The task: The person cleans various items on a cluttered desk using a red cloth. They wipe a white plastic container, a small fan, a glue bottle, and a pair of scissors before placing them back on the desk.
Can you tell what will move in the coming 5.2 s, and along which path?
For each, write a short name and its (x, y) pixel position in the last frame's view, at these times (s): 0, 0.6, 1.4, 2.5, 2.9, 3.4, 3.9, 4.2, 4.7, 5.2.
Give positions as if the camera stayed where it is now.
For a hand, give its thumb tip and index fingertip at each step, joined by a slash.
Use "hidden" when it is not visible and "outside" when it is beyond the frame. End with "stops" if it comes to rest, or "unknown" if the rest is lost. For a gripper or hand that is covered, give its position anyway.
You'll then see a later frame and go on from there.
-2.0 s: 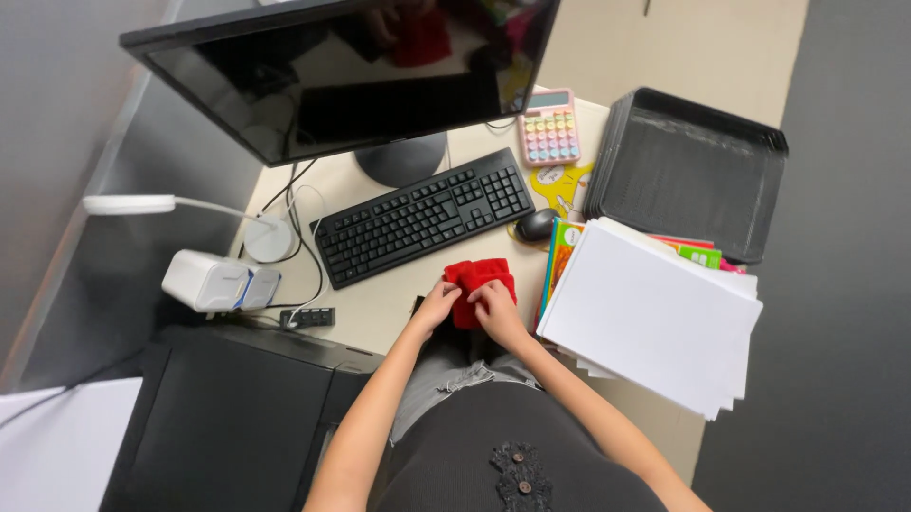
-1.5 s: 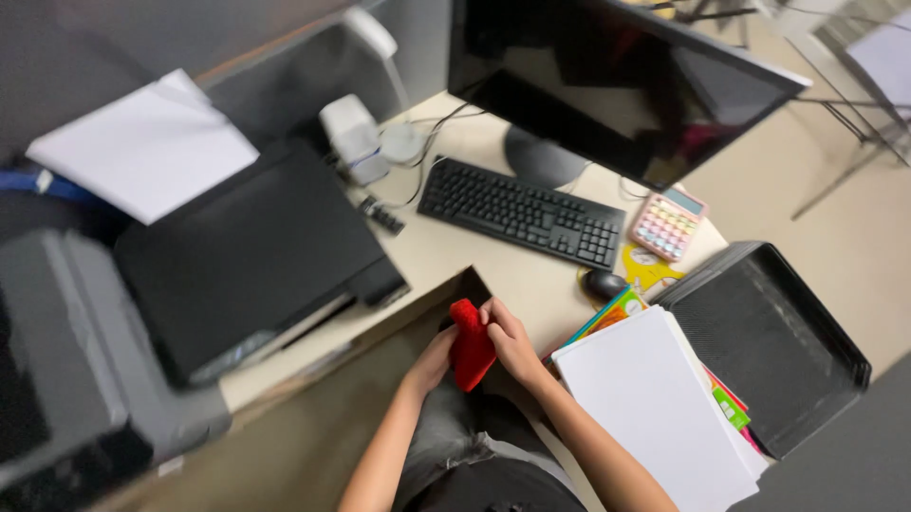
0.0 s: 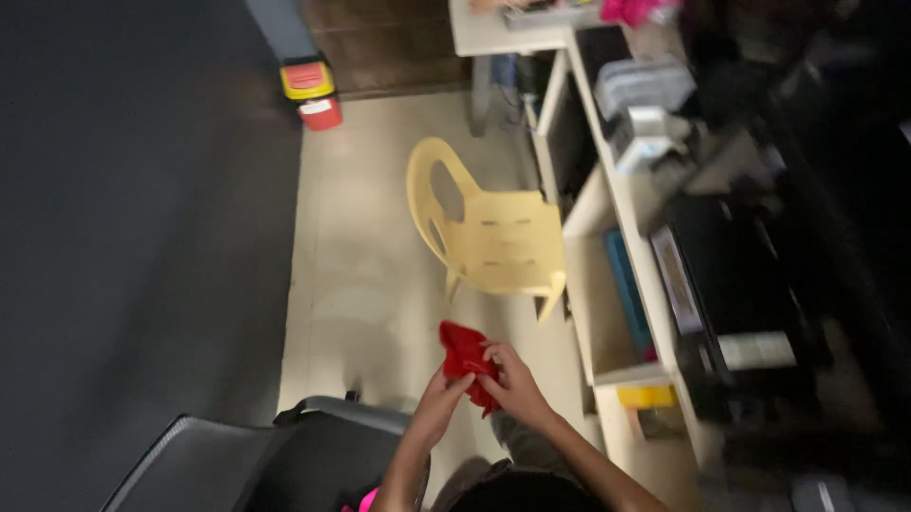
red cloth: (467, 361) (360, 206) (302, 39) outside outside outside (572, 60) (590, 65) (587, 49) outside
left hand: (469, 372)/(466, 351) (359, 231)/(360, 224) (310, 68)/(317, 73) outside outside outside (570, 70)/(574, 78) (588, 72)/(597, 87) (583, 66)/(594, 73) (582, 9)/(594, 9)
right hand: (482, 375)/(484, 359) (381, 213)/(382, 207) (318, 64)/(323, 52) outside outside outside/(510, 1) (583, 73)/(590, 84) (584, 79)/(592, 95) (588, 60)/(593, 73) (558, 23)/(559, 27)

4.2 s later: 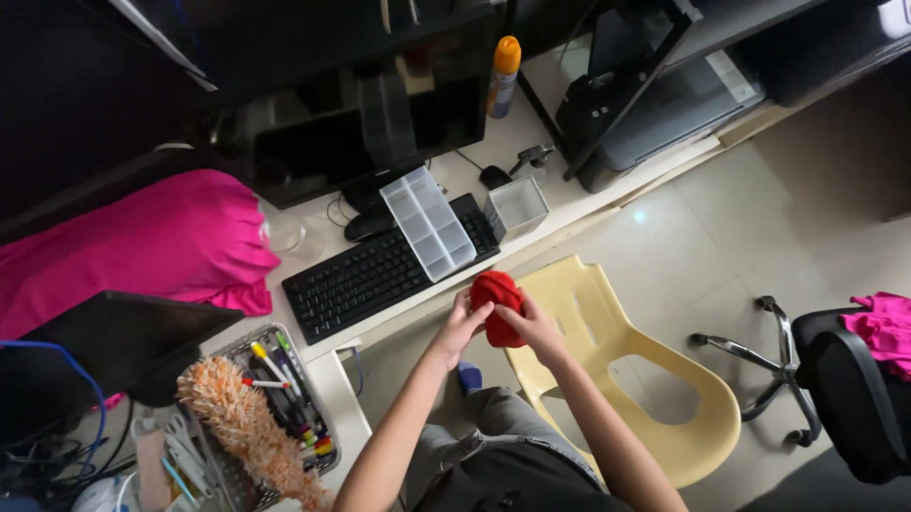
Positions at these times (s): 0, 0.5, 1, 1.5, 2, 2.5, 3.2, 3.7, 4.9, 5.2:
red cloth: (498, 304) (477, 317) (421, 380) (295, 502) outside outside outside outside outside outside
left hand: (488, 305)/(482, 287) (444, 315)/(448, 298) (373, 347)/(371, 330) outside/(233, 500) outside outside outside outside outside outside
right hand: (502, 306)/(502, 290) (492, 310)/(499, 297) (432, 375)/(412, 370) (259, 504)/(244, 495) outside outside outside outside outside outside

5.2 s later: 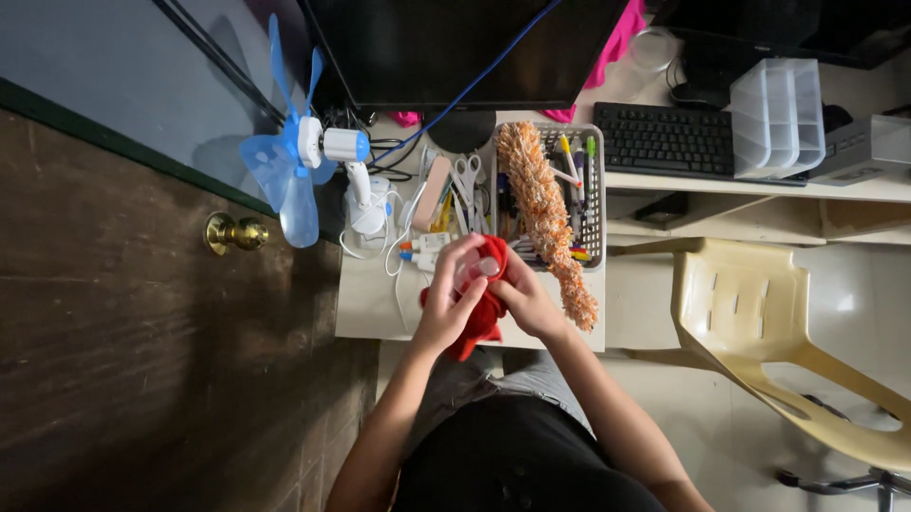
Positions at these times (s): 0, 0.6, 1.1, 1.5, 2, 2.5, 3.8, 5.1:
red cloth: (481, 294) (494, 291) (476, 289) (482, 267) (472, 279) (489, 281) (488, 285) (505, 274)
small clear plastic container: (477, 270) (478, 308) (455, 300) (456, 279) (460, 279) (463, 280) (460, 273) (481, 297)
left hand: (485, 278)/(478, 240) (475, 280)/(492, 249) (416, 254)/(450, 235) (426, 257)/(451, 228) (450, 267)/(463, 251) (445, 267)/(464, 251) (447, 258)/(460, 254) (469, 267)/(494, 258)
right hand: (488, 279)/(483, 242) (492, 296)/(484, 282) (468, 272)/(467, 261) (500, 257)/(491, 243) (463, 277)/(472, 257) (495, 271)/(495, 245) (494, 282)/(493, 252) (489, 314)/(489, 274)

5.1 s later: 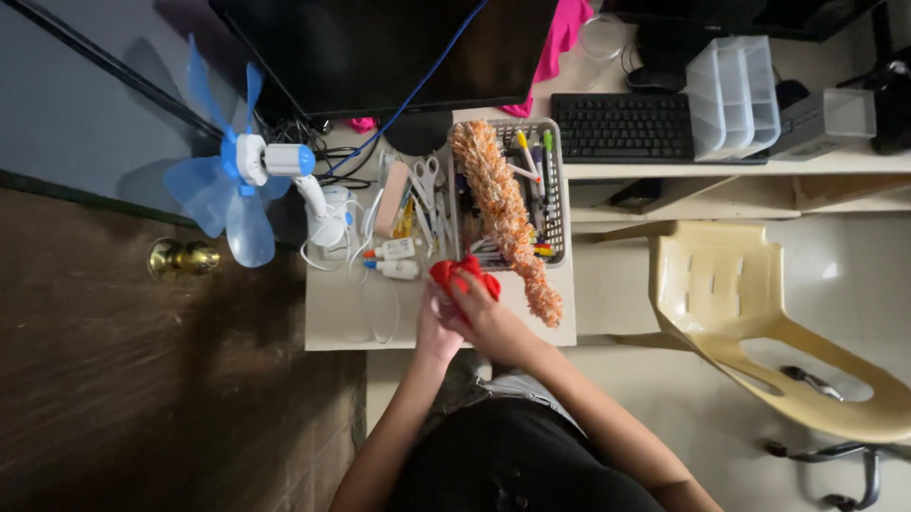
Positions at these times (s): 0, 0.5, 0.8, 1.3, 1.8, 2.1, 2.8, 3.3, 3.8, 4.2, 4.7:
red cloth: (464, 282) (437, 296) (425, 296) (410, 297) (395, 299) (404, 299) (407, 304) (411, 303) (407, 300) (408, 289) (412, 286)
small clear plastic container: (444, 306) (409, 310) (388, 322) (358, 312) hidden hidden hidden hidden hidden (362, 273) (366, 261)
slim white pen-like tool: hidden hidden hidden hidden (421, 233) (421, 233) (421, 233) (431, 242) (406, 247) (371, 285) (364, 282)
left hand: (430, 277)/(455, 265) (394, 288)/(407, 269) (373, 302)/(384, 283) (343, 287)/(357, 264) (338, 279)/(362, 263) (351, 277)/(373, 265) (362, 283)/(385, 273) (365, 289)/(388, 279) (358, 282)/(381, 270) (348, 257)/(377, 246) (373, 250)/(381, 251)
right hand: (446, 325)/(443, 285) (465, 296)/(453, 290) (442, 243)/(429, 238) (403, 223)/(405, 223) (420, 253)/(424, 247) (429, 279)/(430, 264) (431, 285)/(436, 274) (430, 276)/(433, 271) (427, 275)/(434, 266) (430, 297)/(432, 285) (424, 295)/(425, 285)

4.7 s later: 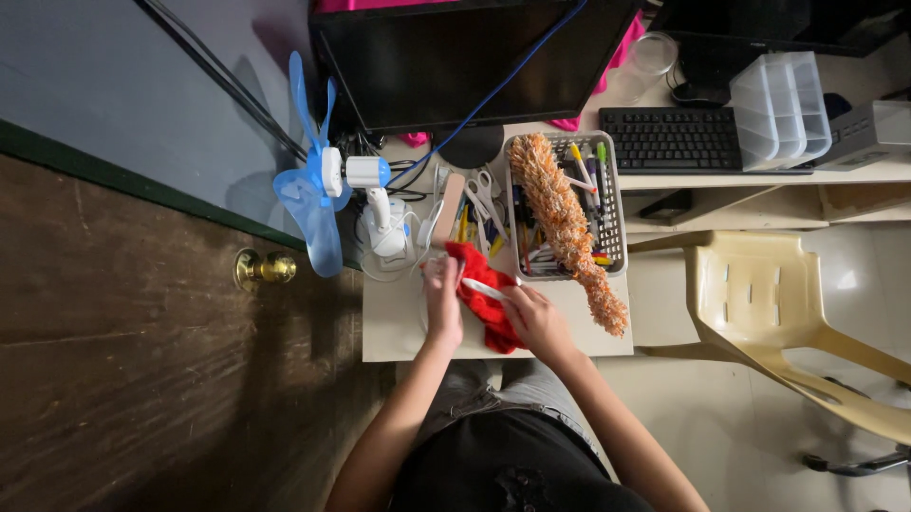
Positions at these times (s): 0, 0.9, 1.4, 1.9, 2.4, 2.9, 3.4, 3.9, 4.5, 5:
small clear plastic container: (440, 272) (453, 266) (464, 270) (464, 267) (456, 260) (459, 259) (460, 250) (454, 256) (471, 246) (469, 257)
left hand: (448, 260)/(453, 261) (463, 253)/(463, 252) (478, 262)/(477, 261) (479, 265)/(481, 260) (468, 258)/(467, 244) (469, 253)/(465, 250) (471, 253)/(466, 237) (475, 247)/(459, 244) (476, 247)/(463, 225) (468, 262)/(469, 237)
right hand: (505, 304)/(506, 294) (517, 319)/(495, 284) (517, 318)/(500, 287) (508, 304)/(495, 293) (506, 295)/(497, 271) (497, 294)/(489, 291) (505, 289)/(493, 292) (495, 294)/(494, 284) (506, 288)/(488, 291) (502, 289)/(497, 283)

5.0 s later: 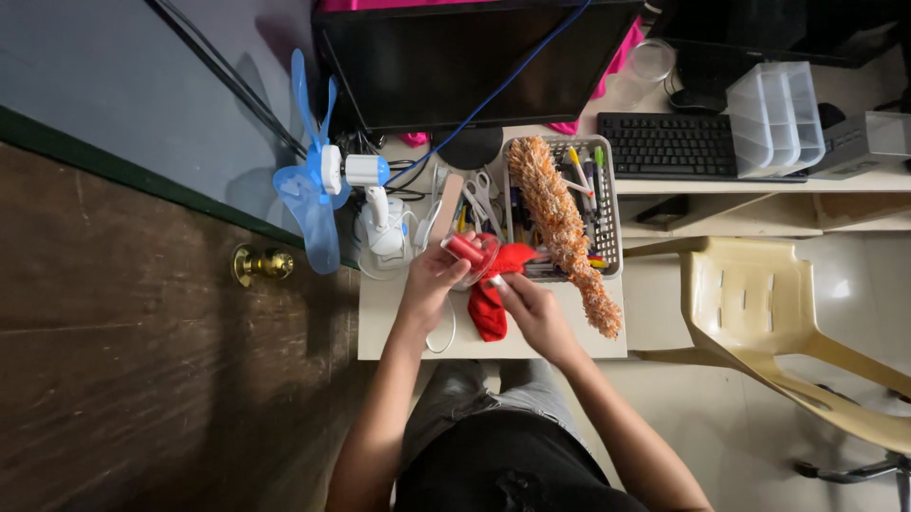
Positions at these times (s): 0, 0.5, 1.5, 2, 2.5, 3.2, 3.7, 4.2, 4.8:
red cloth: (490, 280) (469, 285) (448, 303) (468, 305) (488, 285) (468, 304) (513, 304) (593, 270) (528, 273)
small clear plastic container: (467, 257) (453, 256) (394, 288) (432, 286) (449, 282) (382, 321) (395, 305) (402, 293) (402, 293)
slim white pen-like tool: (495, 282) (478, 289) (512, 284) (478, 230) stops
left hand: (466, 262)/(467, 238) (438, 256)/(456, 245) (377, 278)/(388, 271) (420, 275)/(433, 267) (457, 287)/(453, 265) (397, 315)/(379, 308) (408, 309)/(390, 291) (477, 286)/(466, 277) (505, 285)/(496, 279)
right hand: (499, 289)/(494, 284) (490, 288)/(471, 305) (526, 289)/(514, 273) (464, 269)/(470, 244) (497, 276)/(502, 251) (481, 294)/(484, 282) (554, 277)/(546, 272) (641, 266)/(622, 243) (534, 278)/(523, 266)

